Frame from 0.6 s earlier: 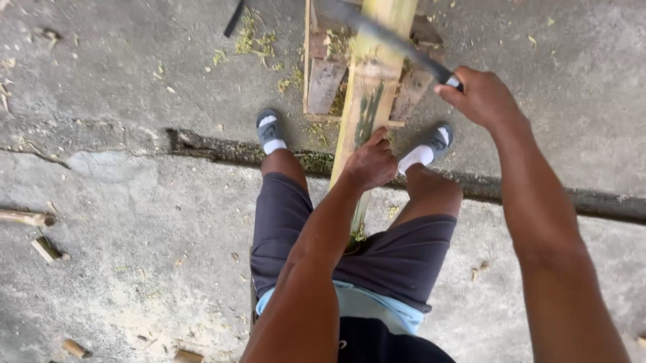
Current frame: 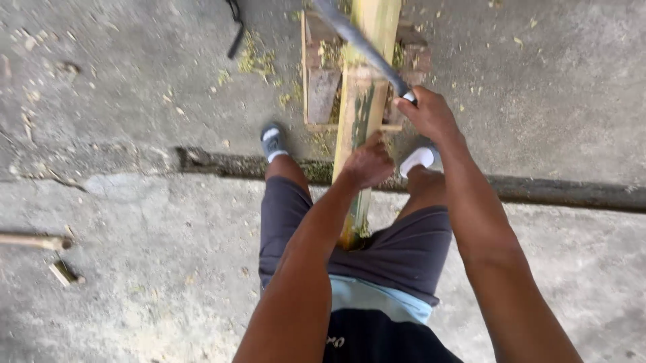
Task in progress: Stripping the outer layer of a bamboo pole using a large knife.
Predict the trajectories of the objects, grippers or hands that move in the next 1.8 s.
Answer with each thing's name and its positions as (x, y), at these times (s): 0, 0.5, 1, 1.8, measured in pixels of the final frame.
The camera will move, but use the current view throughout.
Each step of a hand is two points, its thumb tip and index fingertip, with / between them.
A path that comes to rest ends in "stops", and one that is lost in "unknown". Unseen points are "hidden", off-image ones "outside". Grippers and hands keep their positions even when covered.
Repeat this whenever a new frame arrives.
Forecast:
large knife with black handle: (363, 47) (372, 41) (384, 51) (374, 61)
left hand: (385, 162)/(374, 166) (395, 189)/(370, 185) stops
right hand: (397, 102)/(411, 106) (388, 105)/(397, 110) (401, 118)/(407, 119) (413, 126)/(424, 119)

